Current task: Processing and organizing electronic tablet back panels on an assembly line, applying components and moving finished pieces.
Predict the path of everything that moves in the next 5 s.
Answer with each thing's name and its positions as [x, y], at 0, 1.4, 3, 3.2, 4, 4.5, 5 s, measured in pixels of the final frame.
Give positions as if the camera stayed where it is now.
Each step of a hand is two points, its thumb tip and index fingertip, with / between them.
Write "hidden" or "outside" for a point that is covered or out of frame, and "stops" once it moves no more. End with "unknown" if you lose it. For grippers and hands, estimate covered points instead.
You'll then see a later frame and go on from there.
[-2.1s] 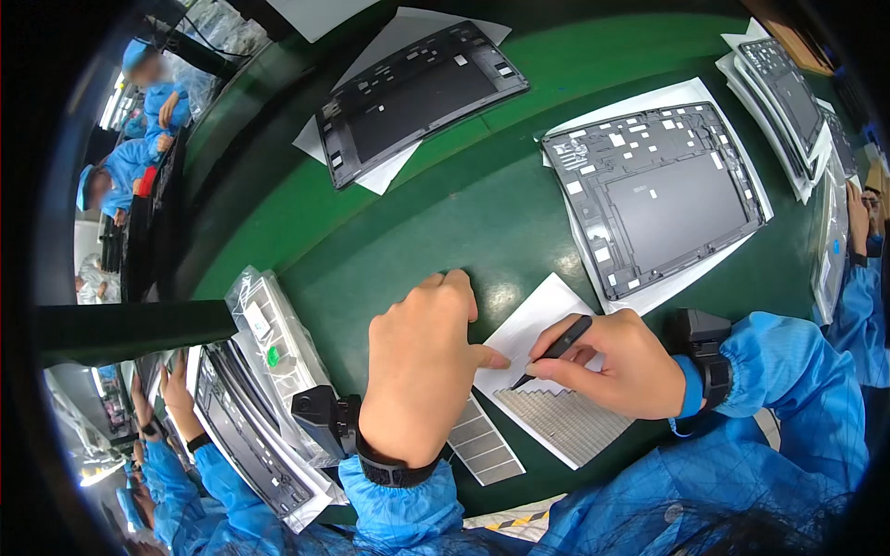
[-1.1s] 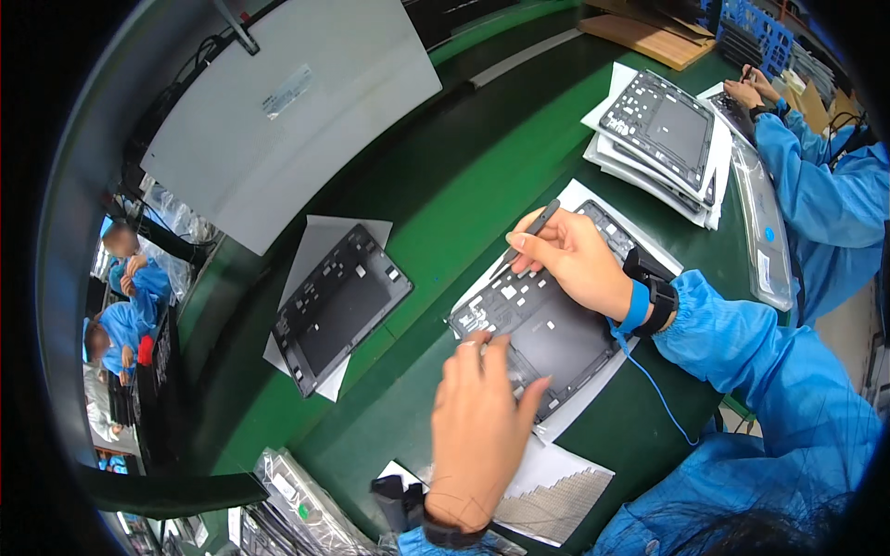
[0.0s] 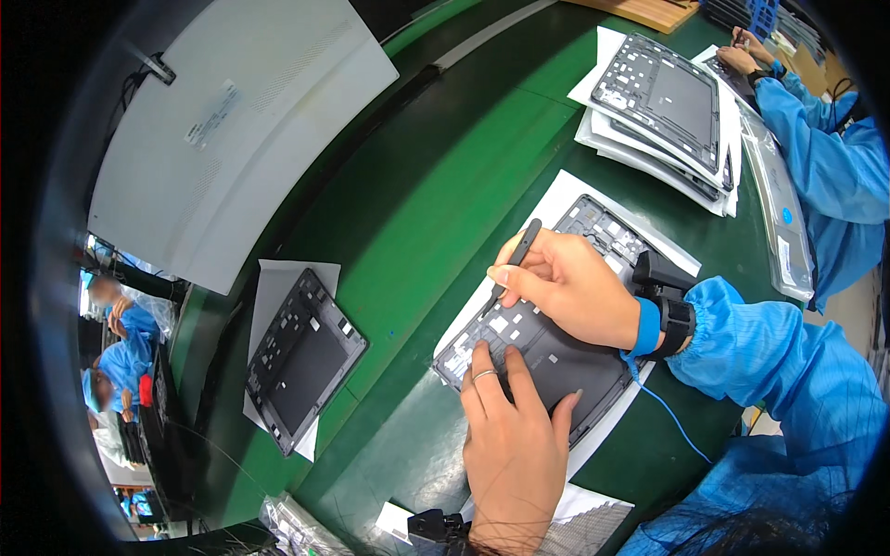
black tweezers: [512, 264] [504, 266] [468, 403] [425, 450] [437, 460] [605, 251] [640, 186]
narrow strip of gray adhesive pads: [396, 523] [396, 523] [463, 514] [449, 532] [449, 535] [469, 473] [469, 473]
left hand: [570, 397]/[507, 356] [543, 381]/[497, 345] [428, 472]/[386, 455] [425, 470]/[388, 450] [430, 472]/[391, 456] [468, 448]/[421, 411] [630, 337]/[603, 276]
right hand: [497, 277]/[498, 273] [491, 275]/[490, 272] [467, 422]/[457, 406] [431, 477]/[424, 464] [440, 484]/[439, 472] [594, 263]/[589, 256] [621, 194]/[615, 193]

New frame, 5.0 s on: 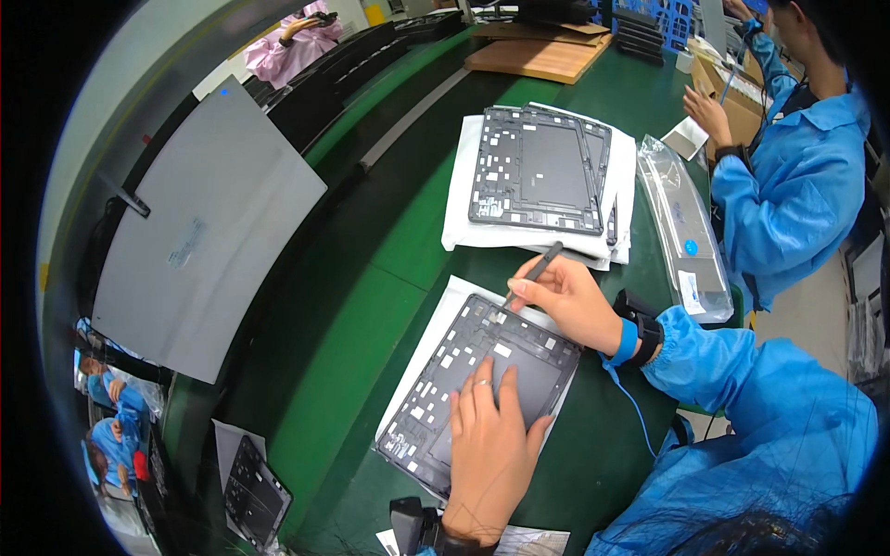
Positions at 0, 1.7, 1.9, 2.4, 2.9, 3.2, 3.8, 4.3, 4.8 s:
black tweezers: [535, 272] [561, 264] [574, 249] [538, 87] hidden hidden hidden [539, 506] [531, 518]
tablet back panel on a white liner: [477, 396] [466, 388] [460, 378] [308, 369] [300, 391] stops
tablet back panel on a white liner: [537, 170] [537, 170] [537, 170] [537, 170] [550, 166] [513, 187] [478, 315] [469, 326] [469, 326]
stack of tablet panels with white liners: [545, 211] [545, 211] [545, 211] [545, 211] [557, 201] [526, 221] [510, 326] [496, 348] [496, 348]
left hand: [545, 422]/[506, 373] [576, 366]/[533, 329] [546, 381]/[522, 339] [342, 381]/[335, 355] [558, 221]/[535, 223] [513, 228]/[490, 227] [417, 423]/[415, 410] outside/[469, 544] outside/[481, 542]
right hand: [515, 287]/[512, 285] [541, 273]/[538, 268] [558, 256]/[551, 250] [529, 107]/[548, 124] [592, 107]/[578, 108] [534, 127]/[545, 134] [521, 168]/[514, 171] [540, 555]/[510, 536] outside/[524, 549]

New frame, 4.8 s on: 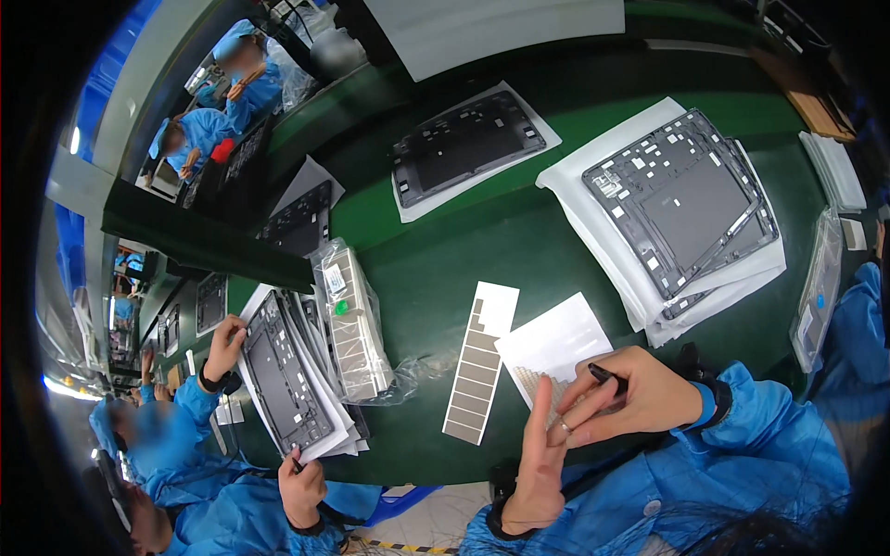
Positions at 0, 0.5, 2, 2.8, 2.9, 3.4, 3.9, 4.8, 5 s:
black tweezers: [605, 378] [611, 384] [578, 352] [575, 350] [574, 348] [679, 157] [663, 132] stops
wide white sheet of thin adhesive strips: [556, 354] [556, 354] [566, 373] [563, 372] [561, 372] [573, 363] stops
left hand: [531, 464]/[536, 369] [553, 475]/[554, 372] [567, 421]/[526, 350] [570, 419]/[523, 350] [569, 417]/[521, 349] [600, 341]/[592, 279] [675, 261]/[643, 199] [677, 240]/[644, 177] [670, 223]/[637, 169]
right hand: [579, 434]/[564, 405] [581, 445]/[561, 409] [564, 367]/[563, 350] [556, 366]/[558, 358] [555, 365]/[557, 358] [660, 170]/[650, 177] [644, 139]/[636, 140] [646, 144]/[639, 146] [650, 131]/[643, 137]

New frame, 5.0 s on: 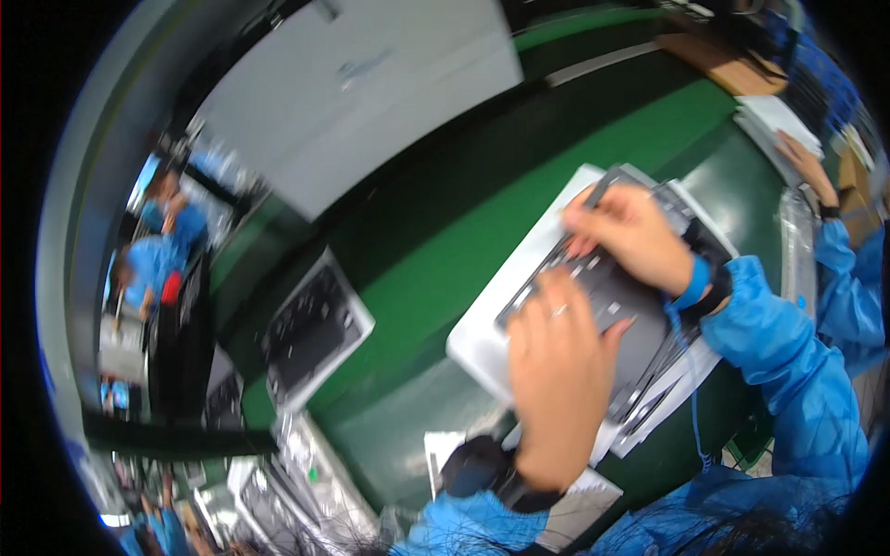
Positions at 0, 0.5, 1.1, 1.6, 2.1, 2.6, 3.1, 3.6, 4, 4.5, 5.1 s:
black tweezers: [587, 206] [577, 496] [491, 490] [470, 489] [710, 232] [682, 176] [680, 173] [680, 173] [680, 173] [668, 188] [686, 176]
tablet back panel on a white liner: [605, 292] [605, 292] [605, 292] [605, 292] [605, 292] [605, 292] [605, 292] [605, 292] [605, 292] [603, 285] [619, 270]
narrow strip of gray adhesive pads: [444, 459] [462, 489] [488, 524] [485, 526] [459, 474] hidden hidden hidden hidden hidden hidden
left hand: [617, 320]/[562, 272] [482, 520]/[467, 472] [508, 537]/[455, 490] [505, 543]/[459, 497] [488, 462]/[466, 421] [664, 279]/[640, 209] [669, 287]/[639, 210] [667, 287]/[638, 209] [674, 251]/[658, 204] [526, 281]/[509, 244] [534, 332]/[540, 305]
right hand: [569, 214]/[565, 219] [564, 524]/[552, 506] [486, 510]/[482, 494] [471, 513]/[480, 496] [688, 254]/[678, 253] [676, 169]/[669, 173] [670, 172]/[664, 178] [669, 175]/[662, 180] [670, 173]/[665, 177] [662, 195]/[661, 181] [663, 179]/[666, 167]

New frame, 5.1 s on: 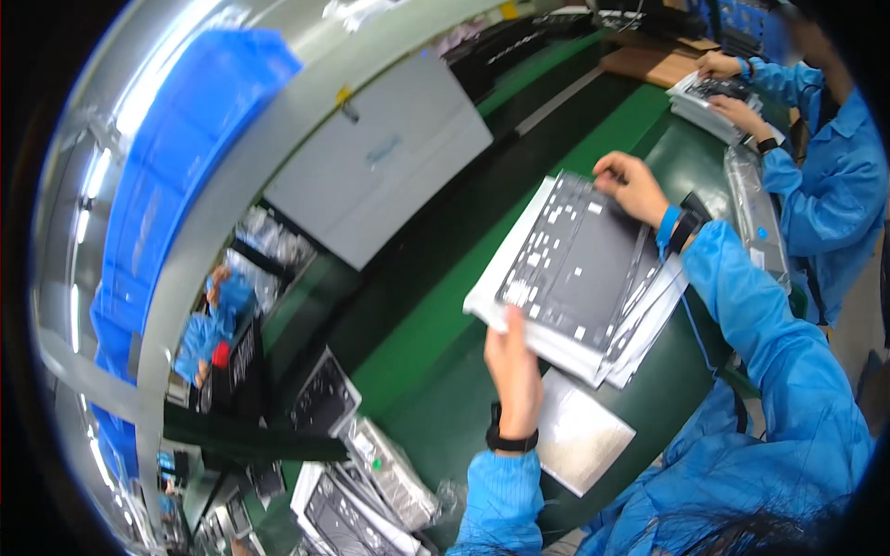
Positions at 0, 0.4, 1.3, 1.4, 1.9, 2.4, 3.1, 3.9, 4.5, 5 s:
black tweezers: [612, 175] [620, 236] [611, 440] [626, 448] [543, 525] [584, 513] [534, 537] [510, 547] [492, 554] [604, 401]
tablet back panel on a white liner: [573, 261] [509, 270] [370, 360] stops
left hand: [508, 312]/[514, 298] [446, 293]/[451, 279] [333, 353]/[320, 365] [291, 370]/[282, 370] unknown
right hand: [595, 184]/[594, 174] [658, 257]/[639, 233] [611, 461]/[598, 456] [614, 471]/[600, 466] [575, 553]/[543, 545] [585, 518]/[556, 516] outside/[529, 552] [661, 372]/[642, 342] outside [603, 413]/[582, 416]

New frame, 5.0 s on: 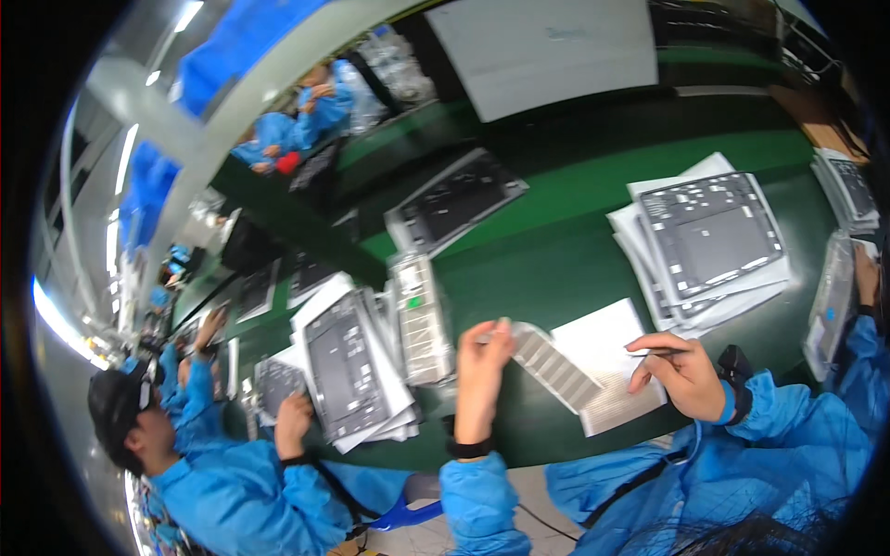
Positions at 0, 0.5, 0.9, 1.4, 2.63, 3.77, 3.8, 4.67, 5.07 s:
black tweezers: [656, 352] [652, 364] [661, 367] [659, 363] [726, 182] [710, 188] [709, 188] [744, 181] hidden
narrow strip of gray adhesive pads: [553, 368] [578, 312] stops
wide white sheet of thin adhesive strips: [609, 364] [610, 365] [610, 361] [608, 359] [667, 360] stops
left hand: [503, 327]/[495, 323] [620, 423]/[612, 359] [621, 421]/[610, 355] [620, 416]/[610, 353] [660, 386]/[659, 323] [703, 268]/[683, 220] [703, 268]/[683, 220] [704, 258]/[680, 206] [654, 252]/[641, 204]
right hand: [649, 363]/[630, 353] [642, 371]/[639, 355] [645, 376]/[645, 367] [644, 370]/[643, 361] [711, 189]/[705, 191] [694, 189]/[691, 194] [693, 189]/[691, 195] [744, 180]/[738, 179] [797, 216]/[782, 205]

